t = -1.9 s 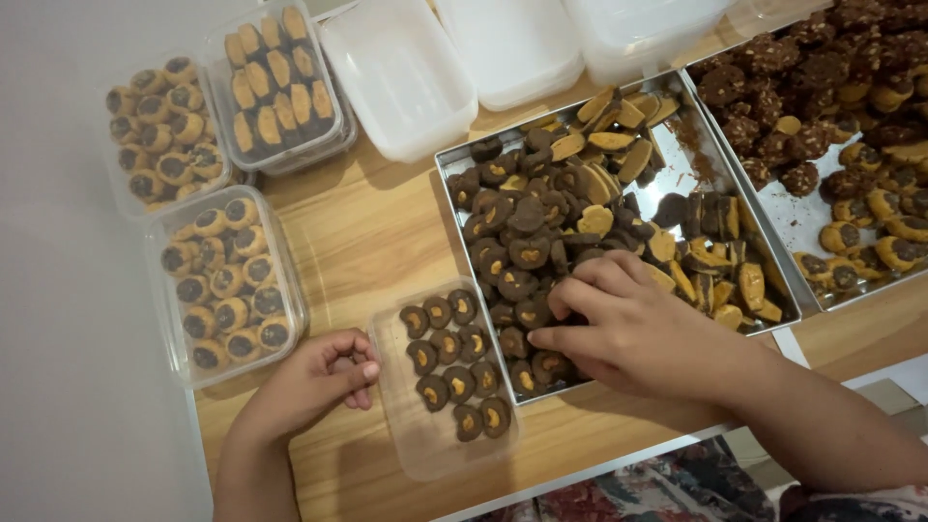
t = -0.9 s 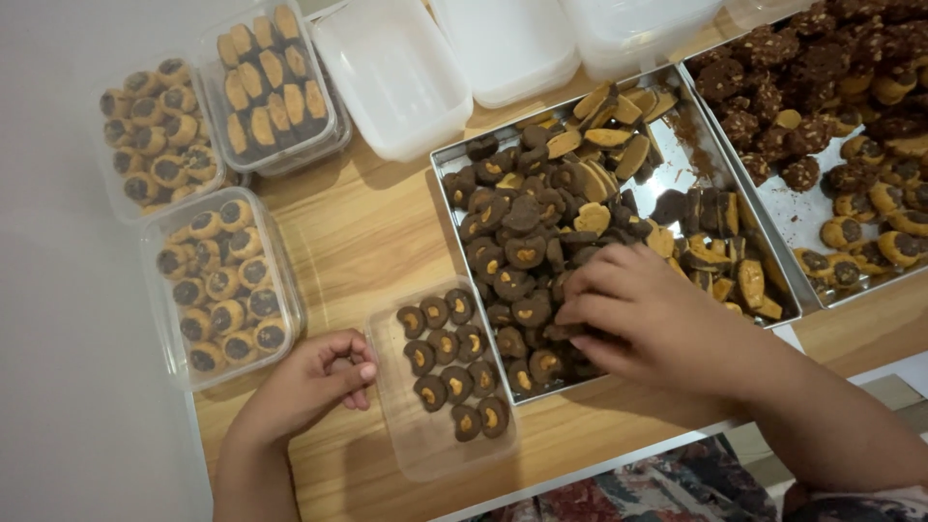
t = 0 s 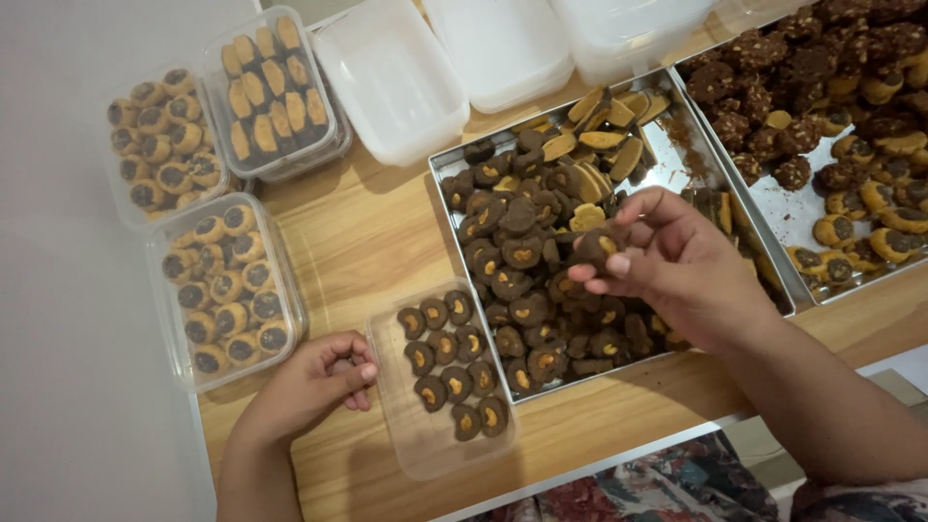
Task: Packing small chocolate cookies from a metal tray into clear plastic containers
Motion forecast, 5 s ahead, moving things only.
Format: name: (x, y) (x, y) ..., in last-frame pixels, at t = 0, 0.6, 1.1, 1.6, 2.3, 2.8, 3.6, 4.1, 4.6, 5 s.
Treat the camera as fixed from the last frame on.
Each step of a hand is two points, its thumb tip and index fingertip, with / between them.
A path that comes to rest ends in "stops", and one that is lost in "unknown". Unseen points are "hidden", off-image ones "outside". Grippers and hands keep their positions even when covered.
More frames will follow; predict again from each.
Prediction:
round chocolate cookie with nut: (597, 251) (593, 258) (593, 261) (554, 299) (451, 408) (446, 422) (442, 421) (441, 430) stops
right hand: (614, 260)/(621, 228) (603, 286)/(584, 237) (590, 296)/(573, 236) (551, 334)/(524, 285) (448, 439)/(417, 413) (441, 457)/(423, 446) (426, 466)/(429, 444) (443, 445)/(422, 434) (582, 214)/(568, 202) (604, 197)/(577, 186)

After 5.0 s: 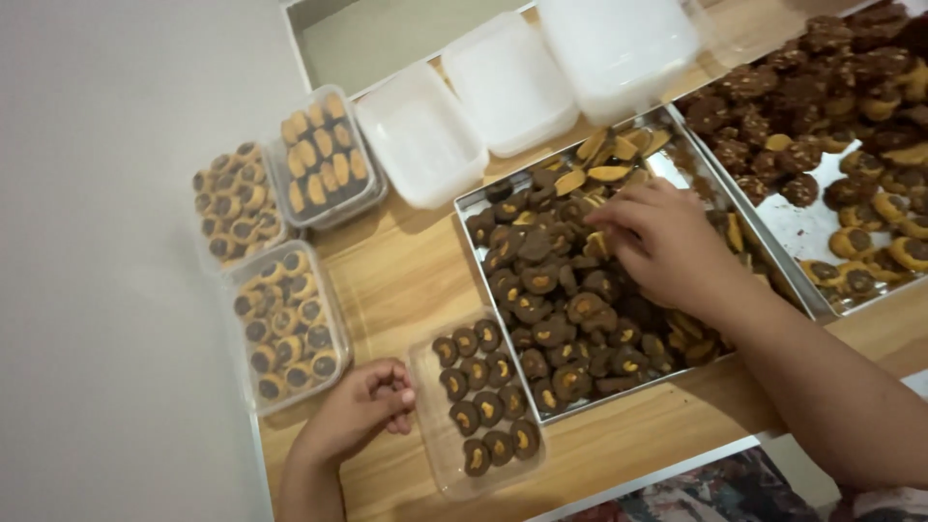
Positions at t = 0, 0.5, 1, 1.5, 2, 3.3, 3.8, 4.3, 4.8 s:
right hand: (611, 232)/(587, 223) (603, 265)/(581, 273) (609, 299)/(588, 282) (594, 286)/(583, 275) (581, 293)/(581, 268) (610, 316)/(593, 295) (593, 277)/(585, 264) (599, 318)/(576, 305) (629, 333)/(585, 328)

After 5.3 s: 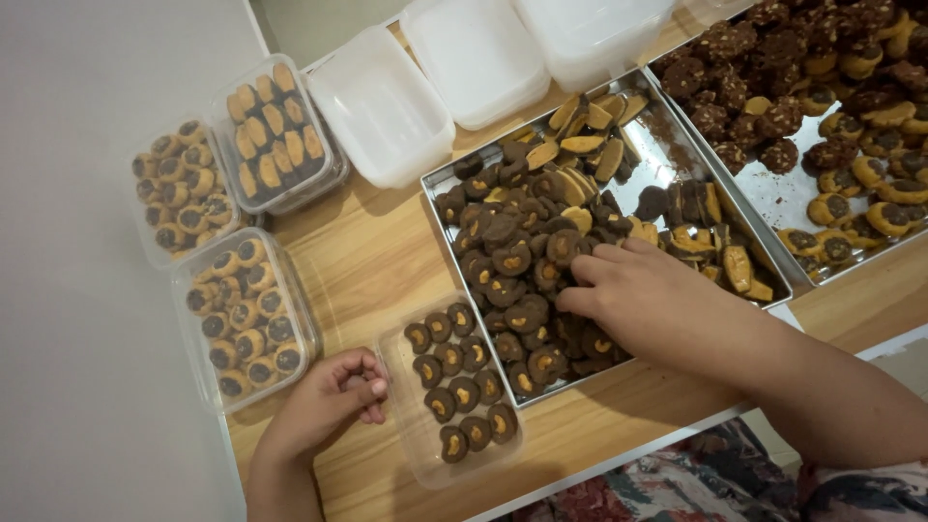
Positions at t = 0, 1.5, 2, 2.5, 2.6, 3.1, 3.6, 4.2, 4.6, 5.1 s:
round chocolate cookie with nut: hidden (559, 233) (538, 277) (447, 361) (432, 356) (402, 346) (407, 356) (403, 346) stops
right hand: (611, 307)/(566, 304) (570, 266)/(554, 211) (547, 300)/(529, 253) (467, 377)/(437, 349) (446, 379)/(422, 346) (402, 365)/(388, 335) (412, 384)/(400, 352) (401, 367)/(391, 336) (405, 358)/(403, 338) (432, 364)/(424, 356)

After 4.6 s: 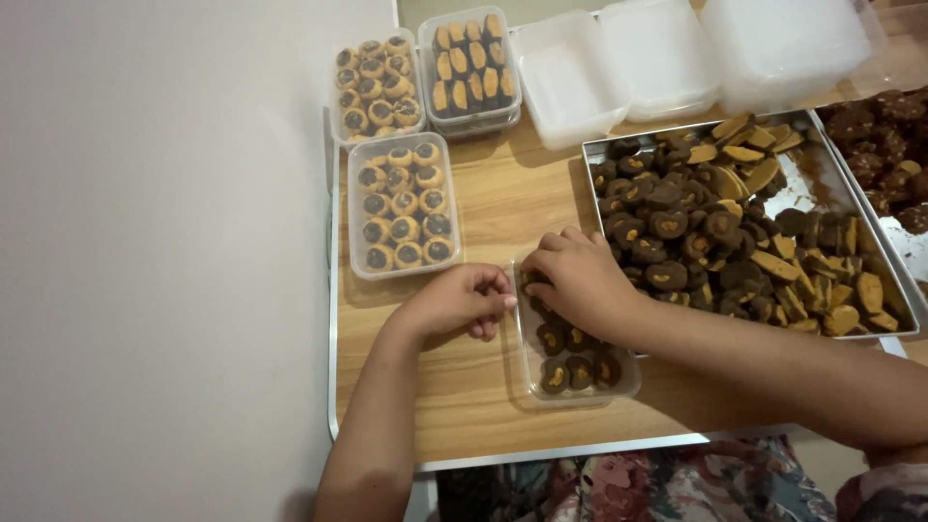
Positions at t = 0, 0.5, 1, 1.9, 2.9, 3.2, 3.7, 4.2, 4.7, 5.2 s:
round chocolate cookie with nut: hidden hidden hidden hidden hidden hidden (746, 309) (753, 264) (745, 246) (700, 245)
left hand: (512, 306)/(514, 302) (512, 304)/(513, 300) (511, 305)/(512, 301) (516, 301)/(506, 306) (505, 303)/(498, 302) (505, 303)/(498, 305) (502, 305)/(494, 304) (502, 306)/(495, 308) (505, 308)/(497, 309) (510, 303)/(505, 306)
right hand: (531, 290)/(530, 274) (551, 304)/(545, 295) (552, 321)/(549, 294) (669, 237)/(660, 205) (753, 228)/(748, 224) (732, 313)/(716, 285) (738, 328)/(739, 317) (768, 268)/(730, 248) (757, 253)/(747, 227) (714, 259)/(697, 223)

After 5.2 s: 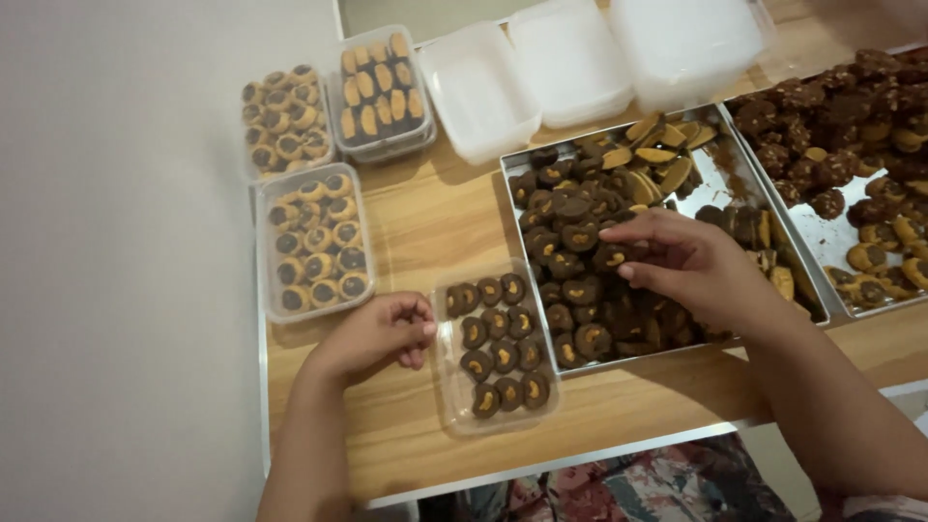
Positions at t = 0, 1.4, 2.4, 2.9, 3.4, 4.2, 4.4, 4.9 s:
round chocolate cookie with nut: (612, 257) (456, 329) stops
round chocolate cookie with nut: hidden hidden hidden hidden (674, 317) (652, 202) (652, 212) (642, 230)
right hand: (623, 271)/(604, 236) (450, 328)/(457, 318) (678, 248)/(681, 240) (682, 323)/(680, 297) (673, 331)/(679, 315) (650, 226)/(654, 170) (655, 231)/(652, 192) (653, 235)/(649, 214)

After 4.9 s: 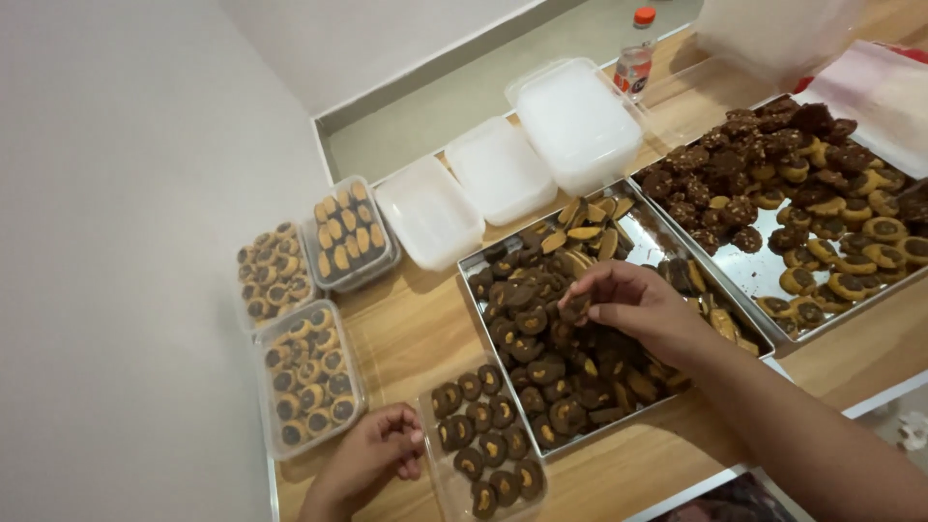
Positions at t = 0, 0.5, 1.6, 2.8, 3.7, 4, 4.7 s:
round chocolate cookie with nut: (576, 309) (578, 303) (578, 284) (568, 291) (461, 439) (452, 450) (452, 450)
left hand: (426, 437)/(420, 438) (430, 433)/(424, 436) (427, 432)/(420, 437) (428, 432)/(420, 437) (430, 407)/(436, 422) (420, 406)/(417, 383) (422, 413)/(406, 368)
right hand: (587, 311)/(576, 295) (591, 304)/(579, 289) (586, 306)/(576, 263) (578, 309)/(570, 271) (467, 447)/(448, 415) (462, 464)/(446, 443) (459, 468)/(452, 441)

